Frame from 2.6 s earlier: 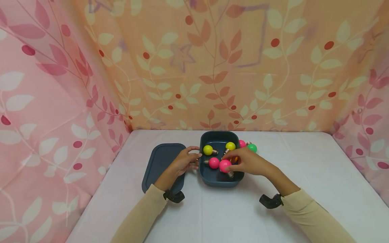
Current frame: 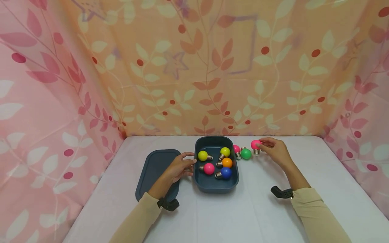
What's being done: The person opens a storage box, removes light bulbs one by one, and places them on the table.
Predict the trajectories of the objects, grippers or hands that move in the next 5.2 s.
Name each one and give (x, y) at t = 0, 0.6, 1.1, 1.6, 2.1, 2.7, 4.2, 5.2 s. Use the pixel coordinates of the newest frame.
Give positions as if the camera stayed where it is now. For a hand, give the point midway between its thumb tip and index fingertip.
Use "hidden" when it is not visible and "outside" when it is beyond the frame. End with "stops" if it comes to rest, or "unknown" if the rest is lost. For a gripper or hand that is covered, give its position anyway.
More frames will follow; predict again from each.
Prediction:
right hand: (258, 143) (258, 146) (257, 146) (258, 147) (260, 144) (265, 143) (247, 140) (214, 158)

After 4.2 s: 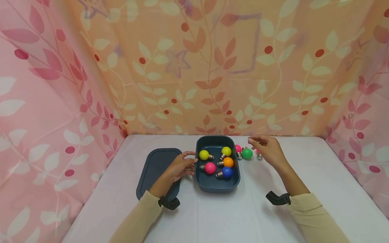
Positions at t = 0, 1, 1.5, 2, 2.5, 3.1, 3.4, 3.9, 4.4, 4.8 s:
pink light bulb: (209, 168) (209, 168) (209, 168) (209, 168) (211, 167) (217, 162) (225, 159) (240, 153) (254, 151) (264, 148)
right hand: (249, 139) (215, 158) (208, 168) (207, 170) (208, 169) (216, 164) (224, 160) (239, 154) (256, 151) (265, 148)

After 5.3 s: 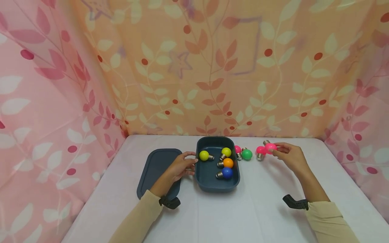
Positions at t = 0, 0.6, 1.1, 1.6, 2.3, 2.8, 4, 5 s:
pink light bulb: (270, 148) (274, 152) (272, 155) (268, 155) (265, 156) stops
right hand: (274, 148) (277, 151) (275, 154) (271, 154) (269, 154) (272, 152) (267, 144) (234, 164)

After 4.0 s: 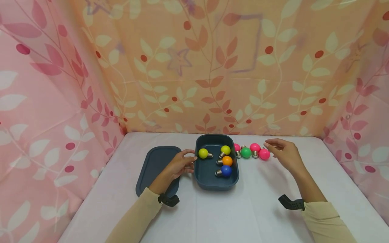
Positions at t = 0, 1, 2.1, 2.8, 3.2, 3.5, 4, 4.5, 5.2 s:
blue light bulb: (226, 171) (226, 171) hidden (223, 171) (226, 165) (231, 162) (242, 157) (248, 155) (244, 165)
right hand: (266, 143) (233, 162) (223, 174) (221, 174) (225, 169) (230, 164) (242, 158) (249, 155) (244, 165)

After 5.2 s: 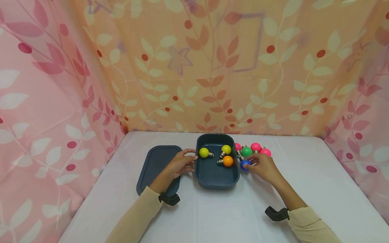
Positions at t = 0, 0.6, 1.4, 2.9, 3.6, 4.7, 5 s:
orange light bulb: (227, 161) (227, 161) (227, 161) (224, 171) hidden (221, 166) (221, 165)
right hand: (245, 164) (244, 165) (246, 162) (224, 172) (223, 169) (220, 169) (220, 166)

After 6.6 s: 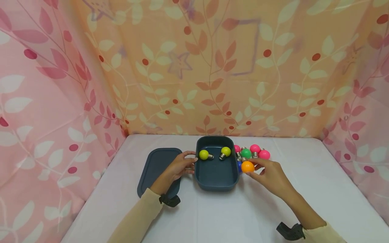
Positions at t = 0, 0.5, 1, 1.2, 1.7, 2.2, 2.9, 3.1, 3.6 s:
right hand: (249, 169) (255, 169) (255, 170) (254, 171) (252, 171) (251, 170) (253, 169) (254, 167) (248, 161)

